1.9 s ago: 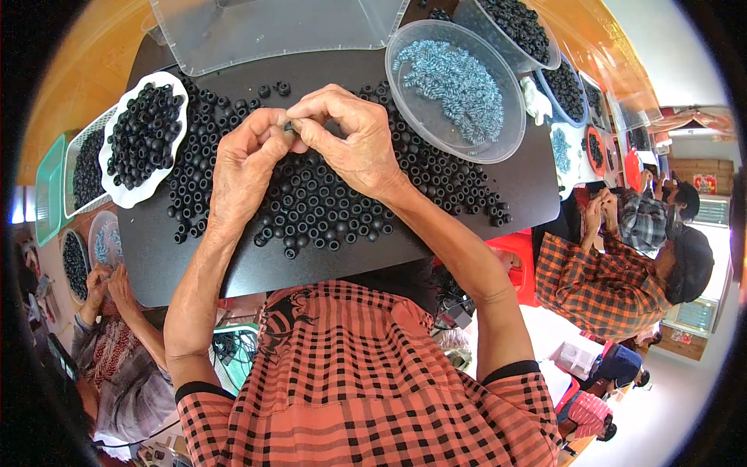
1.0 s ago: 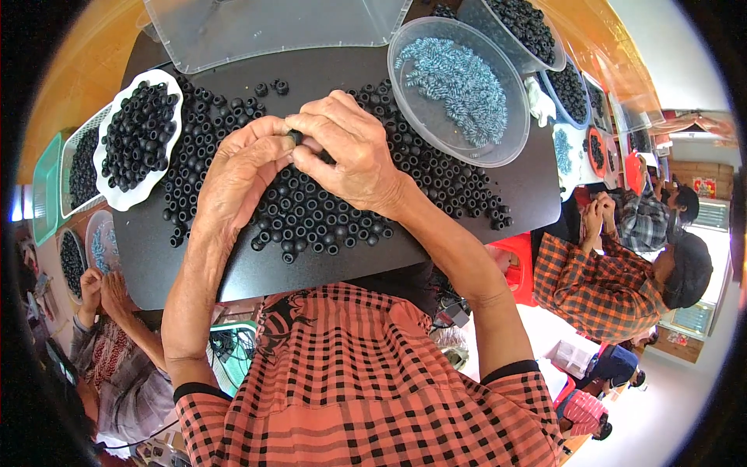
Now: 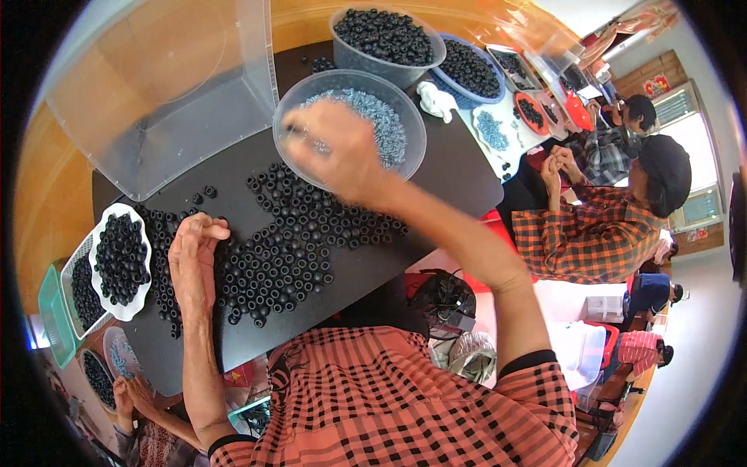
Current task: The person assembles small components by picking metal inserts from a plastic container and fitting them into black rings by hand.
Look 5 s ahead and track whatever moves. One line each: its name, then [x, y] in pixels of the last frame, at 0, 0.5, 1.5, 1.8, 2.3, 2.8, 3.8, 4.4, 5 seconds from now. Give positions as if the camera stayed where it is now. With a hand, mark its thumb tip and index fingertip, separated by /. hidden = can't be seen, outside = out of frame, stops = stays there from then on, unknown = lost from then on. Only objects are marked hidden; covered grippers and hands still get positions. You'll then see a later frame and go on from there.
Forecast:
black ring: [210, 191] [210, 191] [222, 197] [223, 198] [214, 234] [221, 228] [211, 226] [212, 234] [214, 233]
left hand: [193, 223]/[210, 218] [162, 217]/[181, 206] [182, 260]/[196, 250] [193, 259]/[204, 250] [200, 241]/[212, 227] [219, 237]/[221, 223] [208, 233]/[214, 223] [208, 239]/[214, 228] [210, 238]/[218, 230]
right hand: [289, 145]/[294, 124] [272, 150]/[259, 139] [232, 201]/[223, 192] [234, 204]/[222, 195] [224, 241]/[217, 224] [230, 230]/[231, 224] [329, 141]/[319, 140] [339, 138]/[329, 136] [343, 140]/[332, 140]

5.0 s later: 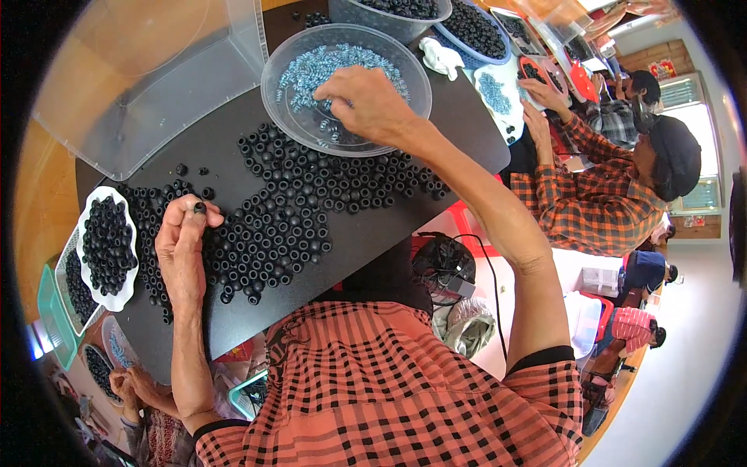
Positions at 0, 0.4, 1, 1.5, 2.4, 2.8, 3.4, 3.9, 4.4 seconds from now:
black ring: [200, 208] [200, 210] [201, 209] [205, 207] [207, 218] [228, 206] [228, 207] [225, 212] [203, 202]
small bluish metal insert: hidden hidden hidden hidden hidden hidden [225, 205] [201, 172] hidden
left hand: [195, 213]/[203, 203] [196, 214]/[202, 204] [196, 214]/[202, 204] [199, 215]/[206, 203] [204, 220]/[213, 208] [220, 219]/[227, 207] [225, 215]/[230, 206] [222, 217]/[229, 204] [201, 206]/[209, 198]
right hand: [336, 98]/[324, 98] [332, 99]/[321, 100] [324, 96]/[322, 92] [340, 124]/[337, 118] [227, 223]/[237, 212] [241, 198]/[230, 196] [235, 203]/[229, 201] [207, 166]/[206, 158] [213, 171]/[210, 168]

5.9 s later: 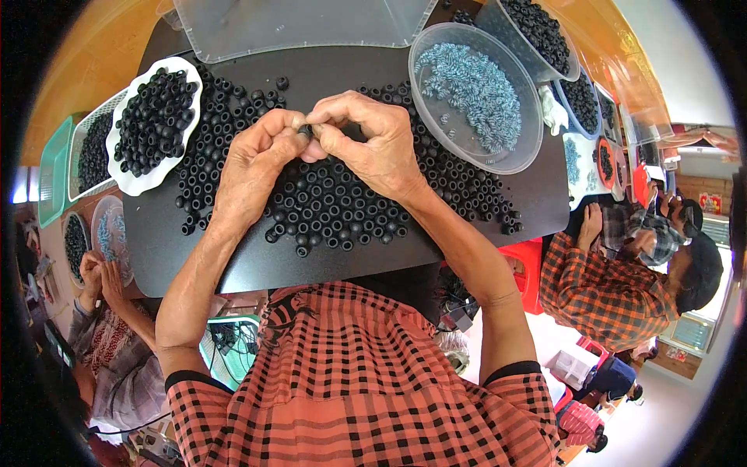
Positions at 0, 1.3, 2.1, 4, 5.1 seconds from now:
left hand: [300, 131]/[311, 130] [300, 137]/[315, 132] [224, 96]/[255, 88] [223, 95]/[245, 88] [283, 124]/[293, 115]
right hand: [320, 129]/[313, 123] [317, 142]/[311, 113] [543, 11]/[557, 3] [303, 127]/[294, 116] [301, 131]/[295, 112]

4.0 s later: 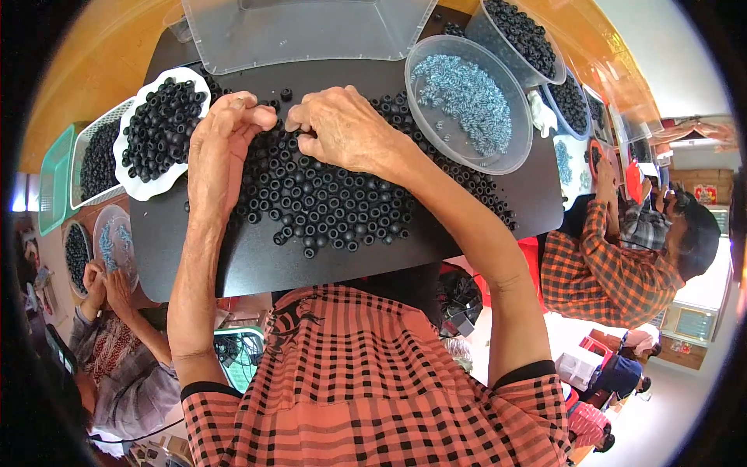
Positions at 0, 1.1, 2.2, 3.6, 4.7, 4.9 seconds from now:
black ring: hidden [298, 127] [287, 127] [312, 146] [256, 105] [260, 109]
left hand: [233, 104]/[253, 98] [290, 132]/[299, 123] [282, 130]/[293, 124] [305, 148]/[319, 145] [245, 112]/[262, 101] [250, 114]/[266, 103]
right hand: [308, 135]/[299, 125] [308, 138]/[302, 120] [417, 83]/[414, 72] [391, 99]/[382, 92] [352, 103]/[346, 94] [338, 119]/[331, 109]

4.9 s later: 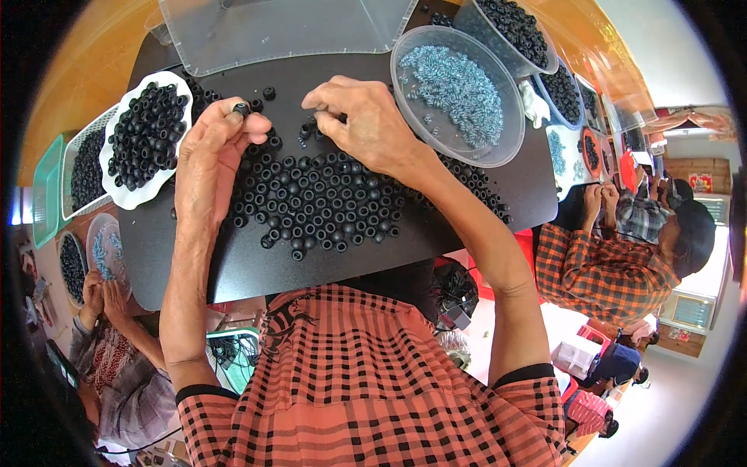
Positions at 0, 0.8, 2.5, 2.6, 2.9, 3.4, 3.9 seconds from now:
black ring: [242, 110] [268, 121] [286, 135] stops
small bluish metal insert: [321, 95] [297, 99] [289, 129] [289, 129] [293, 130] [295, 129] hidden
left hand: [231, 116]/[248, 104] [258, 125]/[275, 119] [284, 136]/[296, 133] stops
right hand: [323, 117]/[315, 106] [305, 108]/[302, 98] [301, 128]/[294, 124] [301, 129]/[294, 125] [304, 133]/[297, 125] [304, 135]/[295, 121] [308, 138]/[295, 120]

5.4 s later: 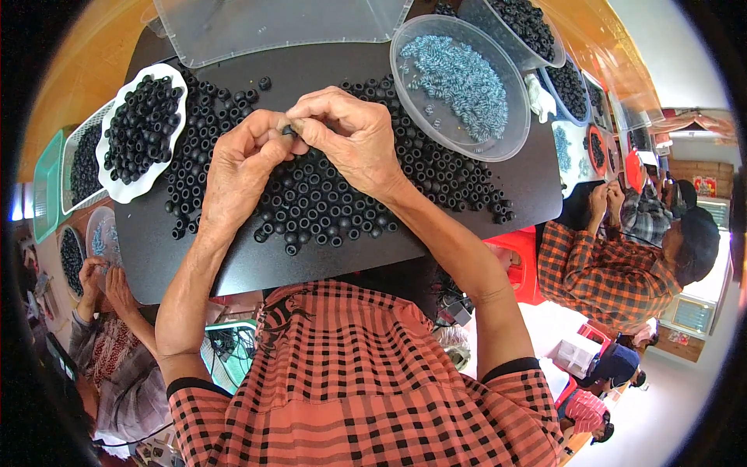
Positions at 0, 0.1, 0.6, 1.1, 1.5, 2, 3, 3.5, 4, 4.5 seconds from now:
black ring: [288, 131] [290, 131] [287, 124] [289, 128] [294, 132] [293, 134] [300, 125] [304, 121] [441, 29] hidden
left hand: [288, 134]/[296, 135] [290, 134]/[299, 136] [285, 133]/[296, 126] [285, 135]/[299, 128] [288, 136]/[300, 130] [288, 137]/[303, 130] [284, 133]/[299, 132] [260, 107]/[285, 109] [228, 110]/[251, 109] [218, 95]/[241, 96]
right hand: [301, 126]/[292, 119] [300, 126]/[294, 119] [302, 131]/[292, 113] [299, 140]/[290, 115] [302, 135]/[294, 116] [302, 139]/[295, 122] [296, 143]/[288, 120] [301, 134]/[301, 111] [427, 42]/[443, 26] [342, 78]/[331, 65]

